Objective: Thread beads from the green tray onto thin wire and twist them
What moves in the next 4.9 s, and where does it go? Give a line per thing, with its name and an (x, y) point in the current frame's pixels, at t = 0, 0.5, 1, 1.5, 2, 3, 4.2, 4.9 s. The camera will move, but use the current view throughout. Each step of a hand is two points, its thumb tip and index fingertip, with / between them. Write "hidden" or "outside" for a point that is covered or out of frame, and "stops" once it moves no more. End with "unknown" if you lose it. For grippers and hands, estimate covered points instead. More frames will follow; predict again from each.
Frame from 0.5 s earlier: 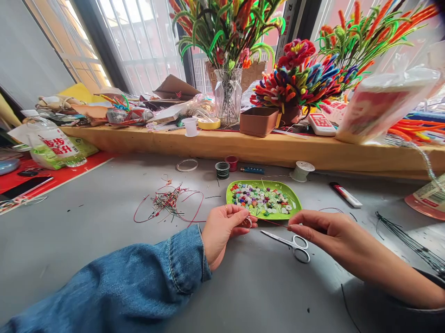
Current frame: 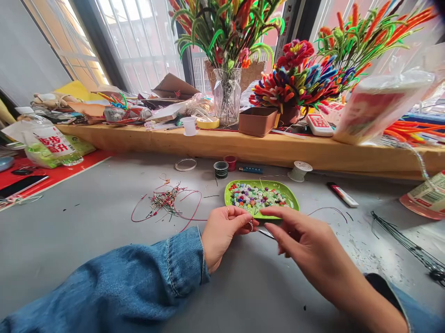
left hand: (253, 213)/(253, 218) (256, 217)/(254, 220) (258, 219)/(257, 218) (259, 222)/(254, 213) (259, 223)/(258, 219) (258, 222)/(256, 220) (257, 219)/(258, 218) (258, 226)/(259, 228)
right hand: (271, 225)/(262, 213) (262, 229)/(258, 229) (264, 225)/(257, 227) (262, 223)/(259, 230) (262, 223)/(260, 228) (263, 220)/(255, 220) (270, 223)/(265, 224) (269, 229)/(262, 231)

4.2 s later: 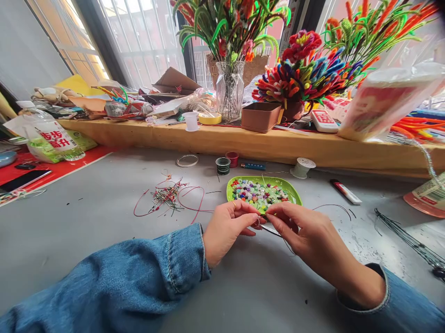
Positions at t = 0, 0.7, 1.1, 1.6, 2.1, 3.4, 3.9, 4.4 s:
small beaded ring with red cord: (261, 219) (258, 224) (254, 230) (257, 226) (260, 210) (238, 115) hidden hidden
left hand: (260, 215)/(261, 214) (261, 222)/(262, 224) (261, 226)/(263, 229) (264, 218)/(269, 222) (266, 205)/(264, 210) (235, 110)/(238, 107) (223, 113)/(227, 116) unknown
right hand: (273, 219)/(268, 220) (272, 225)/(265, 227) (278, 226)/(271, 234) (272, 223)/(271, 226) (275, 219)/(271, 205) (214, 198)/(199, 201) (258, 157)/(250, 164) (282, 170)/(281, 168)

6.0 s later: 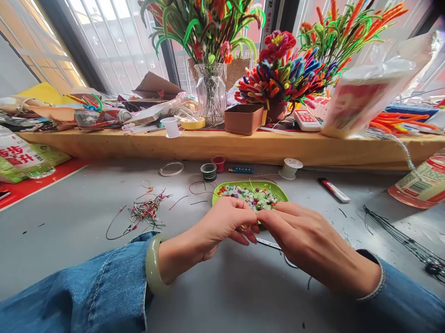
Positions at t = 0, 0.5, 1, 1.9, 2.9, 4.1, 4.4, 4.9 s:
small beaded ring with red cord: (247, 227) (256, 221) (258, 219) (261, 222) (262, 223) (262, 222) (262, 222) (258, 222)
left hand: (262, 221)/(255, 227) (260, 218)/(264, 216) (262, 216)/(262, 213) (265, 225)/(265, 221) (265, 222)/(260, 224) (261, 223)/(252, 212) stops
right hand: (273, 223)/(264, 231) (273, 219)/(273, 233) (276, 212)/(261, 202) (273, 228)/(264, 216) (278, 228)/(268, 219) (271, 224)/(265, 223) (273, 226)/(267, 226) (280, 207)/(279, 210)

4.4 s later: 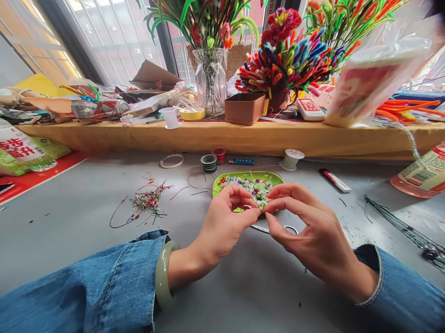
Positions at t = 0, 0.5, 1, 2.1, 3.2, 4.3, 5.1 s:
left hand: (258, 209)/(249, 200) (260, 213)/(251, 201) (255, 206)/(245, 197) (256, 208)/(247, 197) (256, 207)/(250, 197) (259, 202)/(260, 202) (260, 204)/(260, 203)
right hand: (273, 214)/(266, 213) (279, 194)/(278, 198) (364, 154)/(346, 143) (270, 218)/(255, 210) (269, 215)/(258, 207) (267, 210)/(262, 211) (273, 212)/(266, 211)

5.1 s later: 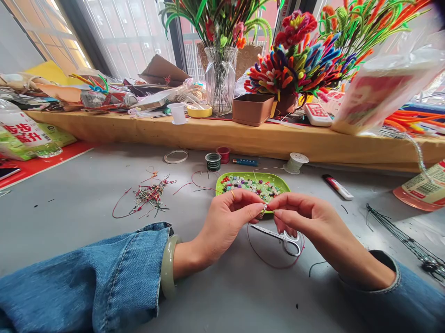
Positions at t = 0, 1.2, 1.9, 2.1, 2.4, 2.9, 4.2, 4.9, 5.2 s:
small beaded ring with red cord: (265, 207) (265, 207) (265, 205) (264, 204) (264, 205) (265, 206) (263, 214) (256, 220) (256, 224)
left hand: (264, 204)/(264, 204) (263, 203)/(264, 204) (263, 204)/(266, 202) (263, 203)/(265, 201) (264, 204)/(266, 203) (263, 204)/(265, 203) (268, 208)/(270, 210) (266, 211)/(268, 216) (267, 219)/(269, 219)
right hand: (277, 214)/(269, 211) (273, 209)/(267, 212) (272, 209)/(265, 208) (280, 202)/(274, 198) (275, 211)/(261, 204) (273, 213)/(271, 217) (276, 213)/(270, 211) (277, 219)/(271, 217) (282, 218)/(272, 221)

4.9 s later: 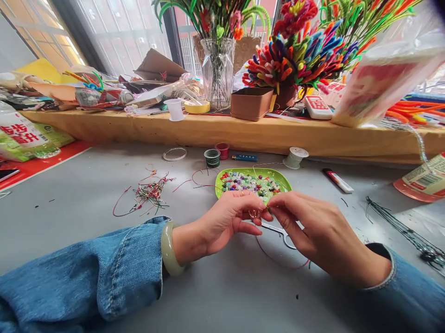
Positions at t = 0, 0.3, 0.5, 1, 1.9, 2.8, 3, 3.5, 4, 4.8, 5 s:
small beaded ring with red cord: (256, 215) (257, 218) (257, 219) (256, 214) (256, 212) (264, 210) (265, 204) stops
left hand: (266, 206)/(268, 211) (267, 214)/(269, 213) (266, 216)/(268, 216) (266, 205)/(275, 212) (264, 206)/(274, 210) (267, 208)/(268, 208) (265, 203)/(265, 203) (268, 205)/(266, 204) (269, 210)/(267, 208) (265, 204)/(261, 205) (264, 203)/(259, 205)
right hand: (277, 214)/(271, 212) (282, 212)/(272, 216) (284, 213)/(273, 217) (281, 211)/(272, 213) (280, 212)/(275, 213) (277, 211)/(273, 212) (283, 204)/(276, 217) (277, 209)/(267, 194) (275, 216)/(268, 203) (277, 215)/(270, 209) (277, 217)/(269, 210)

